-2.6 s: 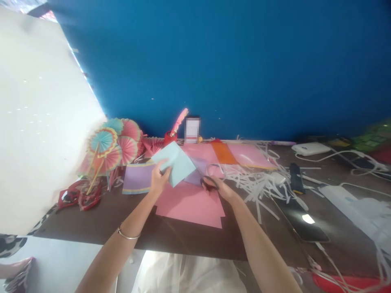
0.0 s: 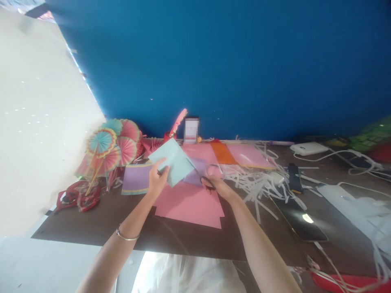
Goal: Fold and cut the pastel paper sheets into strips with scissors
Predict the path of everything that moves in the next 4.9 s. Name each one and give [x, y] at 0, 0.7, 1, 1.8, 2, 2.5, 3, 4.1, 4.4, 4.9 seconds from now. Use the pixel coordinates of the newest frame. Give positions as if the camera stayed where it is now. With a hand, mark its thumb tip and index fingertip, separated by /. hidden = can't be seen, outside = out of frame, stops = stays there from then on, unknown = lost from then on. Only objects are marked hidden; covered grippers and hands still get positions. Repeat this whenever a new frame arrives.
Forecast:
light blue paper sheet: [172, 161] [172, 161] [172, 161] [172, 161] [172, 161] [172, 161] [172, 161] [178, 165] [179, 165] [181, 168]
left hand: [169, 166]/[166, 160] [169, 166]/[166, 160] [169, 166]/[166, 159] [168, 166]/[165, 159] [168, 166]/[166, 159] [168, 166]/[165, 159] [169, 166]/[166, 159] [173, 170]/[172, 162] [173, 170]/[171, 162] [176, 172]/[175, 164]

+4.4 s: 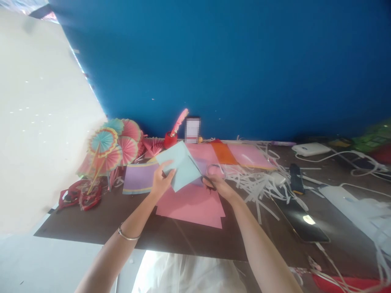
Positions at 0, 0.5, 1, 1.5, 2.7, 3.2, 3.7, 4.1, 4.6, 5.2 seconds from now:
light blue paper sheet: [180, 165] [182, 168] [182, 168] [182, 167] [182, 169] [185, 170] stops
left hand: [174, 169]/[173, 162] [177, 172]/[176, 164] [177, 171]/[176, 164] [177, 171]/[175, 163] [178, 173]/[177, 165] [180, 174]/[179, 166] stops

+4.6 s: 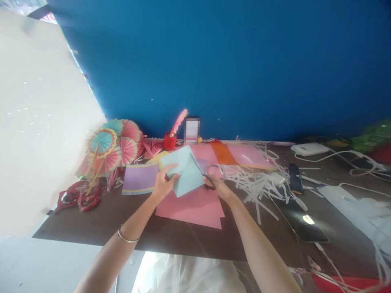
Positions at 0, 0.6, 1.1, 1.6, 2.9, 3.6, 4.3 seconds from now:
light blue paper sheet: [183, 170] [185, 172] [185, 172] [186, 173] [187, 175] [188, 176] [188, 178]

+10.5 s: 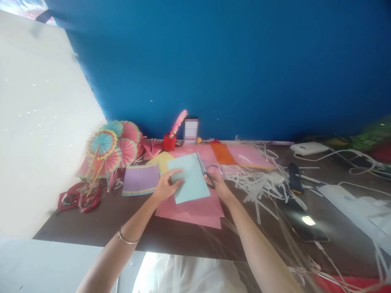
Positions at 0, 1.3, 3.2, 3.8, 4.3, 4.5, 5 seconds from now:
light blue paper sheet: [188, 178] [188, 178] [147, 164] stops
dark-handled scissors: [205, 173] [205, 172] [216, 167] [231, 166] stops
light blue paper strip: hidden [203, 160] [196, 184] [187, 176] [194, 187] [193, 188] [194, 177]
left hand: [183, 179]/[183, 171] [183, 179]/[183, 171] [192, 178]/[195, 177] [188, 181]/[193, 183] [189, 188]/[189, 196] [191, 188]/[194, 196] [179, 169]/[181, 175]
right hand: [203, 175]/[205, 184] [203, 173]/[209, 184] [214, 171]/[218, 165] [230, 169]/[234, 168] [198, 190]/[191, 184] [199, 189]/[192, 188] [209, 178]/[206, 180]

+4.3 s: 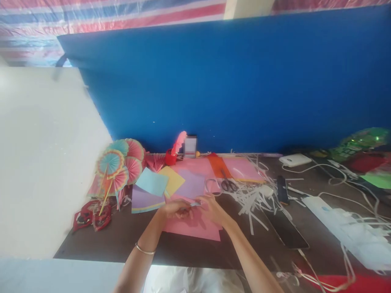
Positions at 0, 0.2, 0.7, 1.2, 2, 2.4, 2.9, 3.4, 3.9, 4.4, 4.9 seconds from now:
dark-handled scissors: [227, 183] [227, 183] [227, 183] [227, 183] [214, 198] [206, 206] [207, 187] [208, 187] [197, 209] stops
light blue paper strip: [195, 203] [195, 205] [194, 194] [188, 196] [188, 195] [190, 195] [194, 199] [192, 200] [189, 192] stops
left hand: [191, 205]/[191, 212] [192, 205]/[195, 212] [182, 187]/[183, 192] [178, 185]/[176, 182] [189, 194]/[186, 184] [187, 191]/[182, 181] [188, 194]/[191, 192] [193, 200]/[193, 195] [190, 196]/[188, 187] [190, 199]/[190, 188] [189, 197]/[186, 184]
right hand: [199, 205]/[192, 201] [200, 206]/[193, 204] [208, 196]/[205, 196] [203, 204]/[201, 206] unknown

